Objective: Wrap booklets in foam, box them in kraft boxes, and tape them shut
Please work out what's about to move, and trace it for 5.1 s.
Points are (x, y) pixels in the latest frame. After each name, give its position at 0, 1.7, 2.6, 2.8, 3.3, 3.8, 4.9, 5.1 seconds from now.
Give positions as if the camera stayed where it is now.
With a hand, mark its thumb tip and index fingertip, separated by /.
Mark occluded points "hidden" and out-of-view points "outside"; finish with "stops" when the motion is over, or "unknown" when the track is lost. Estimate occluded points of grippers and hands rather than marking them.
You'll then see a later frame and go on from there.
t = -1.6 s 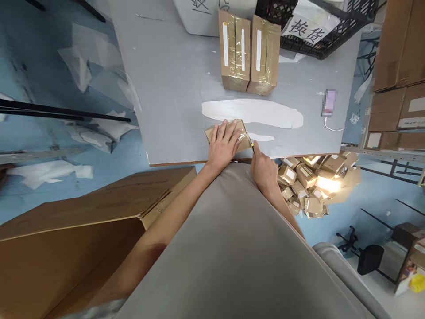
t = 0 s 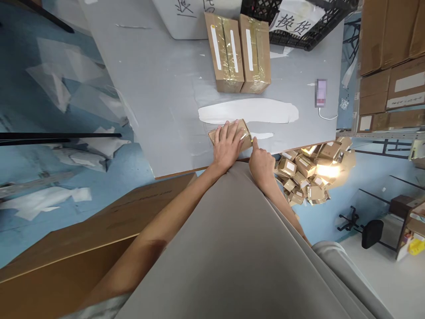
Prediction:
small taped kraft box: (231, 136) (226, 134) (225, 133) (226, 133) (227, 133) (227, 133) (225, 126) (236, 127)
yellow and black utility knife: (251, 140) hidden (248, 126) (226, 137) (216, 138) (243, 129) (266, 129) (270, 125)
left hand: (243, 140)/(246, 129) (206, 146)/(202, 136) (209, 142)/(209, 139) (209, 144)/(210, 139) (211, 144)/(211, 138) (208, 144)/(208, 138) (200, 146)/(197, 139) (215, 145)/(214, 137)

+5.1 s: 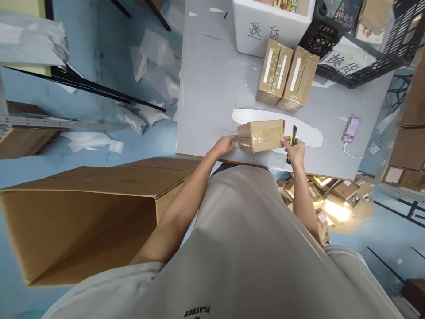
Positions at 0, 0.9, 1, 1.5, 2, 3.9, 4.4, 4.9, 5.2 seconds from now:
small taped kraft box: (260, 136) (255, 132) (255, 132) (255, 131) (255, 136) (256, 130) stops
yellow and black utility knife: (292, 144) (233, 139) (230, 138) (223, 136) (225, 145) (283, 139) (281, 142) (276, 147) (292, 144)
left hand: (236, 145)/(238, 138) (244, 126)/(243, 120) (244, 127)/(243, 120) (246, 127)/(244, 122) (242, 129)/(247, 125) (260, 144)/(257, 129) (266, 144)/(270, 132) (267, 141)/(269, 133) (265, 140)/(266, 128)
right hand: (282, 136)/(283, 139) (243, 144)/(242, 144) (241, 144)/(240, 145) (239, 144)/(242, 142) (240, 152)/(242, 152) (271, 140)/(270, 139) (272, 145)/(271, 140) (271, 154)/(268, 152) (287, 145)/(290, 138)

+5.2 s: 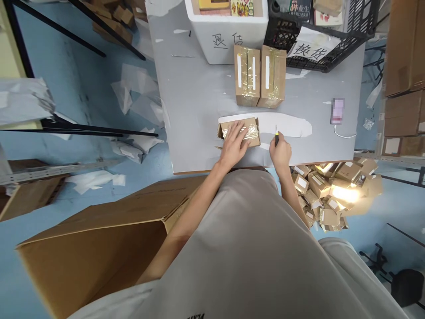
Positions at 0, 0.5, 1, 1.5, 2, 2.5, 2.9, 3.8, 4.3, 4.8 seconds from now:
small taped kraft box: (239, 132) (238, 135) (237, 138) (238, 138) (239, 139) (239, 138) (239, 138) (235, 136) stops
left hand: (251, 140)/(250, 128) (233, 140)/(219, 132) (231, 142)/(223, 133) (231, 141)/(224, 133) (234, 140)/(225, 133) (233, 140)/(222, 131) (232, 139)/(223, 131) (218, 133)/(217, 130) (217, 145)/(214, 144) (219, 157)/(214, 137)
right hand: (275, 139)/(277, 132) (262, 134)/(262, 134) (253, 140)/(255, 140) (254, 140)/(258, 142) (256, 137)/(265, 145) (269, 133)/(264, 133) (253, 137)/(252, 132) (253, 135)/(251, 132) (246, 131)/(243, 122) (248, 114)/(248, 113)

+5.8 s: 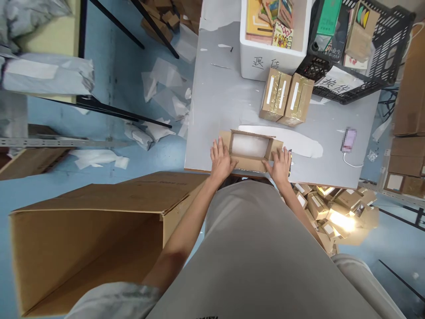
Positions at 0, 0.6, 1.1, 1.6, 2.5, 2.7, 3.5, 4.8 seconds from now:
white foam sheet: (250, 146) (250, 146) (250, 146) (250, 146) (250, 146) (250, 146) (253, 147) (253, 157)
left hand: (235, 160)/(228, 142) (246, 150)/(248, 137) (246, 152)/(250, 139) (248, 153)/(247, 132) (243, 155)/(244, 133) (243, 154)/(244, 134) (252, 148)/(252, 147) (248, 152)/(250, 153)
right hand: (265, 159)/(270, 153) (261, 145)/(260, 140) (261, 147)/(261, 146) (254, 151)/(255, 145) (272, 146)/(275, 144) (271, 149)/(273, 145) (271, 150)/(270, 147) (263, 154)/(258, 146)

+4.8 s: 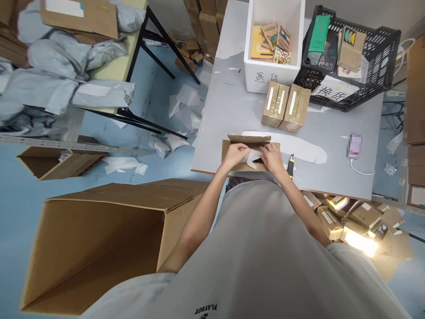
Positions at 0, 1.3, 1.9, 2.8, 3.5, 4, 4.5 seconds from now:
small taped kraft box: (250, 152) (253, 152) (254, 154) (256, 141) (250, 150) (248, 139) (241, 143)
white foam sheet: (253, 158) (254, 154) (261, 144) (257, 155) (262, 160) (288, 135) (319, 106)
left hand: (248, 152)/(249, 153) (255, 146)/(260, 143) (254, 141)/(257, 140) (235, 134)/(236, 131) (239, 138)/(242, 132) (235, 131)/(239, 126) (270, 157)/(267, 149)
right hand: (263, 156)/(259, 149) (261, 149)/(257, 143) (266, 132)/(267, 134) (263, 160)/(264, 161) (271, 141)/(275, 146) unknown

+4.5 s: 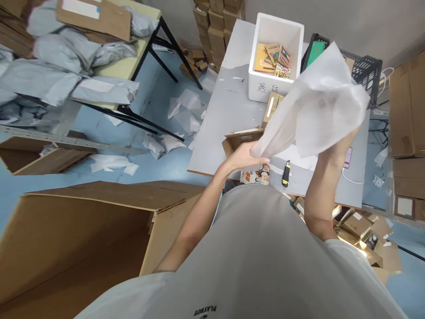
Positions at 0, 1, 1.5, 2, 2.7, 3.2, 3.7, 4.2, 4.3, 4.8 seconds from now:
small taped kraft box: (242, 144) (255, 136) (227, 127) stops
white foam sheet: (315, 108) (249, 121) (243, 127) (243, 127) (243, 127) hidden hidden hidden hidden hidden
colorful booklet: (255, 175) (255, 175) (255, 174) (255, 176) (253, 124) (272, 128) (265, 138) (253, 132) (250, 133) (252, 116)
left hand: (268, 159)/(266, 152) (243, 122)/(231, 107) (239, 173)/(237, 171) (248, 172)/(243, 176) (245, 133)/(244, 132) (271, 155)/(268, 147) (248, 145)/(249, 142) (242, 146)/(238, 135) (237, 141)/(240, 141) (241, 130)/(242, 130)
right hand: (338, 96)/(332, 87) (259, 134)/(256, 128) (266, 174)/(269, 175) (264, 176)/(272, 178) (268, 146)/(271, 142) (268, 136)/(266, 141) (273, 139)/(276, 129) (268, 136)/(261, 128) (267, 137)/(259, 130) (273, 130)/(275, 118)

